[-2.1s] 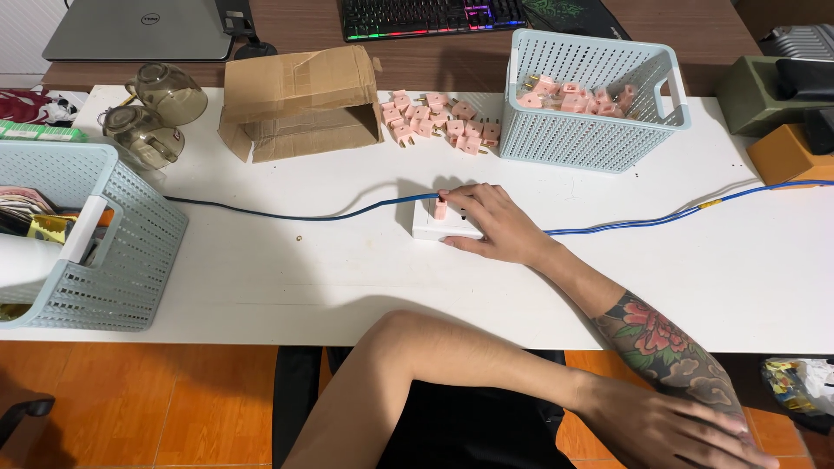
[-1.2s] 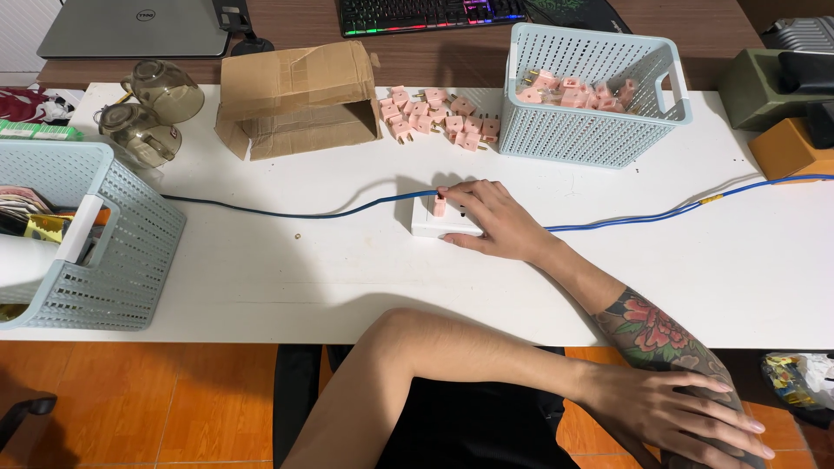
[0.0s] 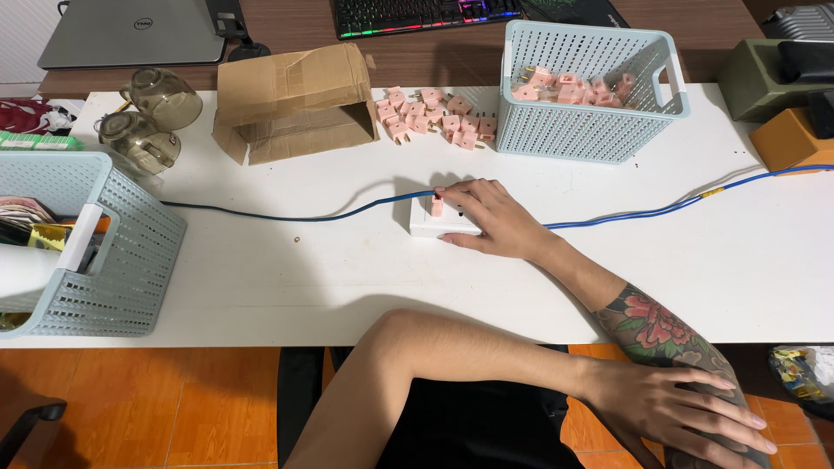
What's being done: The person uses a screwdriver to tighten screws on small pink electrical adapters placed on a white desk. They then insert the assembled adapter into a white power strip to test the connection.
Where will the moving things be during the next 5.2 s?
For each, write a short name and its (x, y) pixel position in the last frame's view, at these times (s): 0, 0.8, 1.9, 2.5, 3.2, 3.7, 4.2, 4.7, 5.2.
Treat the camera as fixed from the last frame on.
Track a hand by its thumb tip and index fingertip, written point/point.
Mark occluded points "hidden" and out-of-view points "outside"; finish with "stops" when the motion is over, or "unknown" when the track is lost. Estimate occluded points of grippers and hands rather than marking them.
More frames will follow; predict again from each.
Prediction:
left hand: outside/(744, 465) outside/(745, 468) outside/(746, 468) outside/(746, 468) (702, 467)/(761, 441) unknown

